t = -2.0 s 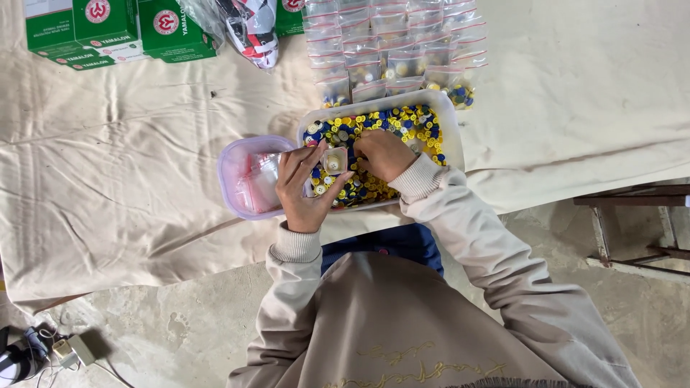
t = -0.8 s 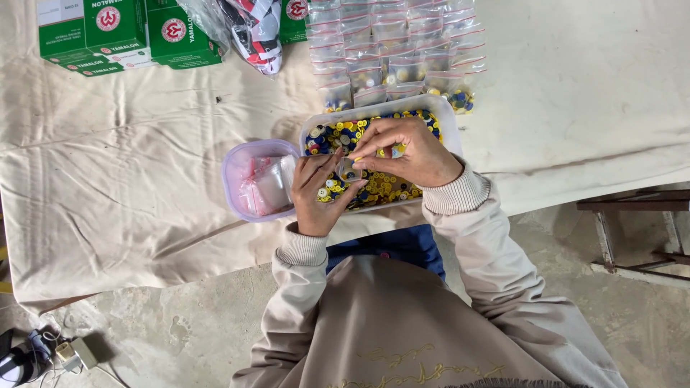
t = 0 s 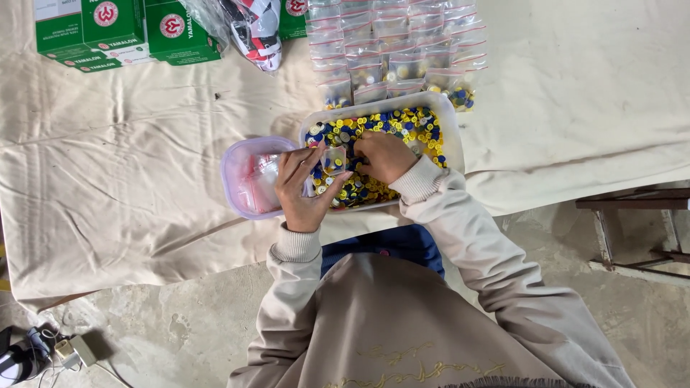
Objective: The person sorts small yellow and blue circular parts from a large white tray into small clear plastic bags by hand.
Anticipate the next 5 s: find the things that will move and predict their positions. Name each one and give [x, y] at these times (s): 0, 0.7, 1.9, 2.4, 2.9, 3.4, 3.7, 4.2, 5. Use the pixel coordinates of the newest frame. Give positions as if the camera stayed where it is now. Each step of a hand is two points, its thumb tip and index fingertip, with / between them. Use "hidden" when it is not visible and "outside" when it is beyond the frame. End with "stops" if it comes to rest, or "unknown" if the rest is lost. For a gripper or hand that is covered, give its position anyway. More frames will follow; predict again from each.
small clear zip bag: [334, 161] [345, 166] [348, 167] [338, 162] [340, 164] [356, 166] [356, 167] [355, 167] [340, 162]
pinch of small buttons: hidden [369, 150] [354, 160] hidden hidden hidden hidden hidden hidden
left hand: [347, 170]/[322, 143] [356, 174]/[334, 147] [359, 173]/[340, 147] [350, 171]/[326, 145] [352, 171]/[329, 145] [367, 176]/[348, 150] [368, 176]/[349, 150] [366, 173]/[347, 149] [353, 170]/[328, 143]
right hand: [358, 167]/[358, 157] [371, 152]/[370, 144] [350, 169]/[347, 158] [360, 174]/[363, 166] [358, 171]/[359, 166] [363, 162]/[361, 147] [360, 165]/[361, 155] [366, 156]/[356, 150] [339, 187]/[351, 177]

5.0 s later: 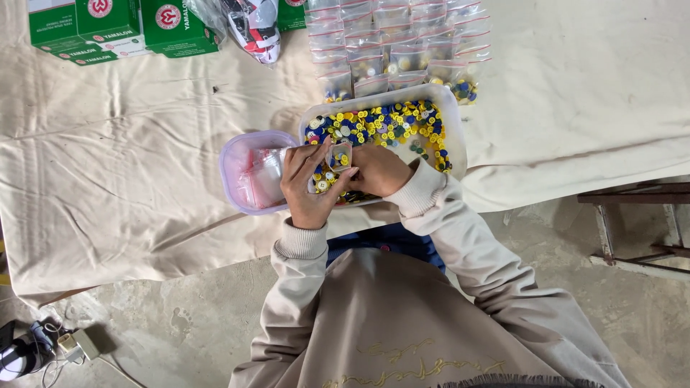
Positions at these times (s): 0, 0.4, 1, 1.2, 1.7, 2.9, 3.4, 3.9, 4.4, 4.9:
small clear zip bag: [340, 157] [339, 158] [354, 163] [354, 164] [348, 162] [357, 163] [360, 164] [364, 162] [370, 156] [370, 166]
left hand: [353, 165]/[327, 137] [351, 166]/[326, 138] [367, 170]/[346, 145] [366, 170]/[345, 144] [360, 170]/[338, 142] [368, 172]/[346, 144] [372, 171]/[352, 144] [376, 177]/[338, 123] [385, 167]/[396, 143] [391, 169]/[386, 182]
right hand: [339, 182]/[351, 172] [352, 184]/[355, 174] [363, 162]/[360, 154] [362, 157]/[360, 151] [367, 144]/[362, 132] [371, 156]/[371, 148] [362, 157]/[363, 151] [378, 164]/[376, 162] [381, 149]/[377, 146] [381, 162]/[379, 163]

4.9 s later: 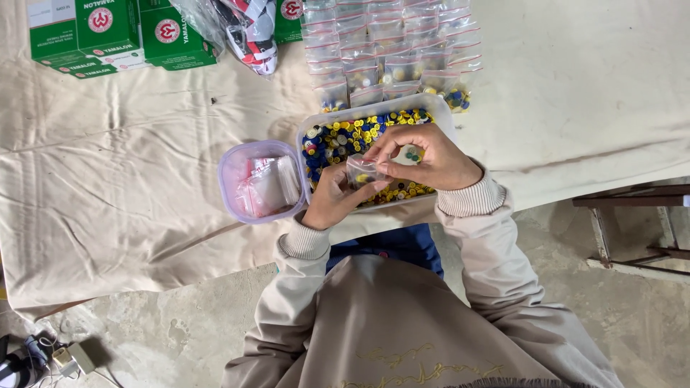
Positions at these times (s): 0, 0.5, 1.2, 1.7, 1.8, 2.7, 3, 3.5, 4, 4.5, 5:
small clear zip bag: [365, 172] [372, 177] [284, 48] [292, 31] [294, 29] [290, 32] stops
small clear zip bag: hidden hidden hidden hidden hidden hidden hidden [278, 179] [359, 179] [364, 172] [362, 181]
left hand: [387, 175]/[382, 187] [379, 184]/[385, 173] [288, 45]/[281, 38] [287, 33]/[284, 4] [286, 40]/[286, 6] [255, 76]/[248, 71] [265, 193]/[247, 162] [284, 167]/[285, 156] [376, 185]/[346, 139] [370, 180]/[354, 155] [368, 192]/[358, 163]
right hand: [377, 168]/[375, 169] [383, 166]/[380, 165] [391, 173]/[385, 164] [390, 182]/[384, 170] [391, 182]/[385, 171] [395, 181]/[387, 170] [390, 183]/[386, 171] [386, 185]/[381, 175] [374, 191]/[381, 178] [366, 194]/[374, 175] [379, 183]/[375, 180]

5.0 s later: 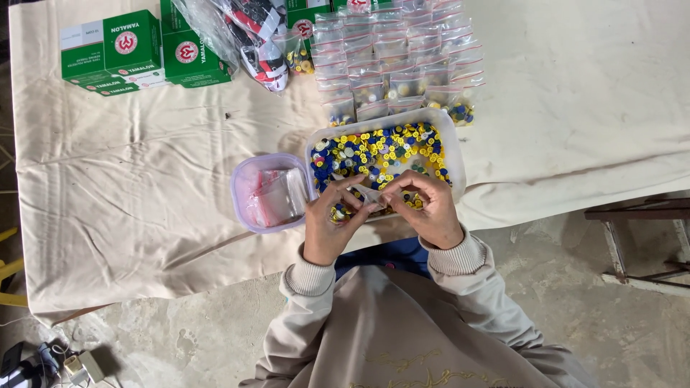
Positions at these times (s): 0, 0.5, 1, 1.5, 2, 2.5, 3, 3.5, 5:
small clear zip bag: [367, 194] [364, 194] [360, 185] [369, 176] [372, 177] [301, 176] [334, 180] [352, 183] [321, 181]
left hand: [372, 204]/[363, 177] [368, 201]/[362, 173] [383, 206]/[372, 180] [353, 182]/[332, 154] [378, 185]/[373, 169] [331, 177]/[294, 161] [356, 188]/[323, 161] [369, 191]/[348, 165] [344, 189]/[310, 165]
right hand: [384, 196]/[379, 193] [375, 207]/[378, 200] [380, 185]/[378, 185] [391, 185]/[397, 172] [368, 184]/[382, 173] [346, 197]/[347, 187] [359, 198]/[361, 199] [367, 180]/[363, 171] [351, 198]/[353, 190]

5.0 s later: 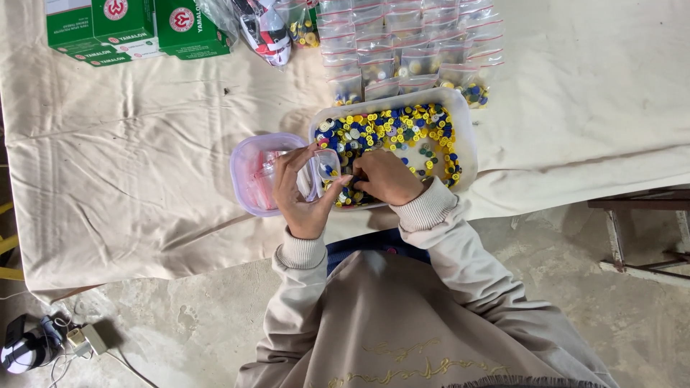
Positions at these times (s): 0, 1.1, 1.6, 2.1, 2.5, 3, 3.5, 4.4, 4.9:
small clear zip bag: [326, 166] [350, 167] [350, 168] [327, 164] [332, 167] [357, 171] [356, 172] [331, 167] [334, 169]
pinch of small buttons: hidden hidden hidden hidden hidden [376, 176] [365, 168] hidden hidden
left hand: [350, 174]/[315, 148] [368, 175]/[346, 150] [367, 176]/[347, 153] [347, 171]/[320, 149] [352, 174]/[325, 150] [364, 179]/[351, 154] [370, 180]/[350, 155] [349, 173]/[322, 150] [352, 175]/[328, 151]
right hand: [355, 183]/[358, 175] [368, 170]/[364, 155] [362, 170]/[357, 155] [360, 191]/[368, 191] [353, 190]/[354, 185] [376, 186]/[371, 175] [366, 173]/[361, 160] [347, 183]/[347, 171] [366, 166]/[364, 155]

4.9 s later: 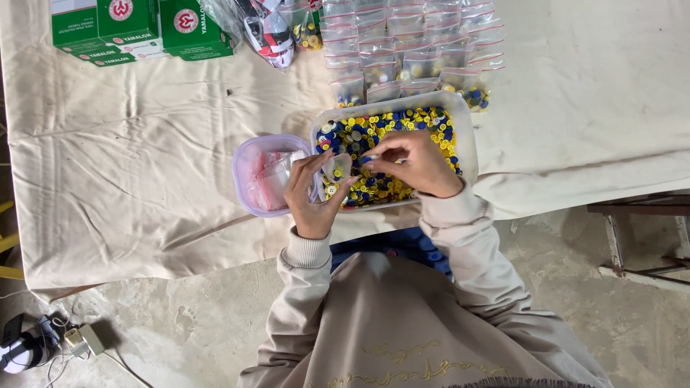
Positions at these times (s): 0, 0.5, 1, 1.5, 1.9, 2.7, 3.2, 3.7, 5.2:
small clear zip bag: [336, 169] [354, 172] [354, 173] [353, 173] [352, 173] [341, 166] [351, 170] stops
pinch of small buttons: hidden hidden hidden hidden hidden hidden [383, 161] [368, 160] hidden
left hand: [354, 176]/[330, 152] [368, 180]/[349, 153] [370, 181]/[349, 157] [367, 180]/[347, 156] [365, 178]/[347, 157] [358, 177]/[332, 149] [368, 180]/[345, 152] stops
right hand: [368, 167]/[366, 156] [369, 174]/[366, 158] [367, 169]/[364, 159] [365, 175]/[359, 158] [360, 174]/[358, 157] [359, 191]/[363, 182] [382, 168]/[379, 158] [365, 168]/[363, 152] [393, 162]/[390, 155]

